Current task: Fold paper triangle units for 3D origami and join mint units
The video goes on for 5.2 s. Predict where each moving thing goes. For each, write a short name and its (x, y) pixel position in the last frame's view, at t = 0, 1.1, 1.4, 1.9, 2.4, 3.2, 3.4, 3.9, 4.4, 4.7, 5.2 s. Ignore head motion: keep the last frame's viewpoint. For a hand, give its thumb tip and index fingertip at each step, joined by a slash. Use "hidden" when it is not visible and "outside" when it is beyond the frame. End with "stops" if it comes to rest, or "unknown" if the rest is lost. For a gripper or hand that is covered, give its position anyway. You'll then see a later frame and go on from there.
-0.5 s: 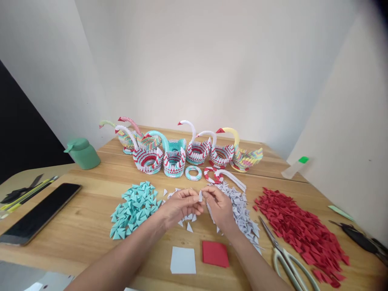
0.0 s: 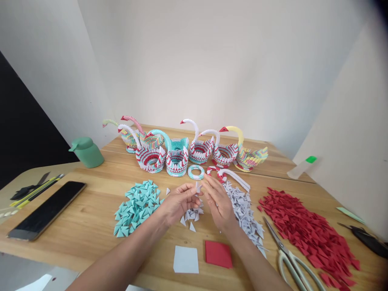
small folded white paper: (198, 188) (198, 188) (199, 190) (200, 191) (198, 189) (199, 195) (198, 196) (197, 198) (198, 196) (199, 199) (204, 200)
left hand: (198, 189)/(198, 190) (197, 192)/(196, 201) (198, 193)/(199, 203) (199, 195)/(200, 204) (202, 194)/(197, 198) (202, 192)/(199, 196) (202, 193)/(199, 197) (200, 191)/(196, 197) (199, 191)/(195, 195) (202, 194)/(197, 198) (201, 203)/(202, 208)
right hand: (207, 194)/(200, 182) (204, 194)/(202, 195) (205, 192)/(204, 196) (205, 191)/(207, 195) (205, 193)/(205, 184) (204, 193)/(203, 193) (204, 194)/(202, 194) (207, 197)/(198, 198) (207, 192)/(199, 188) (202, 194)/(201, 203) (207, 192)/(209, 199)

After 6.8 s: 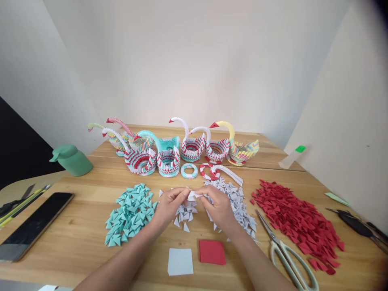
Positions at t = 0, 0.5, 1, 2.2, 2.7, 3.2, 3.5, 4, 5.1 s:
left hand: (189, 191)/(191, 200) (192, 193)/(189, 200) (195, 197)/(191, 204) (194, 197)/(190, 202) (195, 197)/(192, 203) (196, 198)/(191, 204) (196, 198)/(191, 204) (192, 194)/(188, 202) (193, 195)/(190, 201)
right hand: (199, 194)/(194, 195) (199, 191)/(193, 189) (196, 194)/(198, 202) (196, 194)/(200, 204) (196, 194)/(200, 204) (196, 194)/(200, 204) (196, 195)/(200, 205) (196, 193)/(192, 195) (193, 196)/(194, 199)

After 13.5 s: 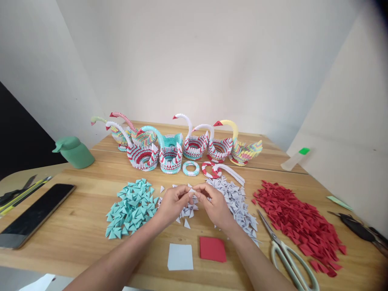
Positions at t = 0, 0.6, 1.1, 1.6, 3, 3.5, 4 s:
right hand: (196, 192)/(193, 191) (195, 192)/(192, 189) (198, 190)/(193, 188) (197, 190)/(197, 197) stops

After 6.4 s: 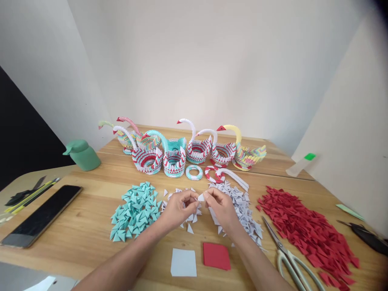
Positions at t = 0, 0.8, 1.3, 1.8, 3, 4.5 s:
right hand: (204, 193)/(207, 203) (203, 195)/(204, 204) (202, 196)/(203, 204) (204, 193)/(204, 203) (201, 198)/(195, 197) (201, 196)/(201, 203)

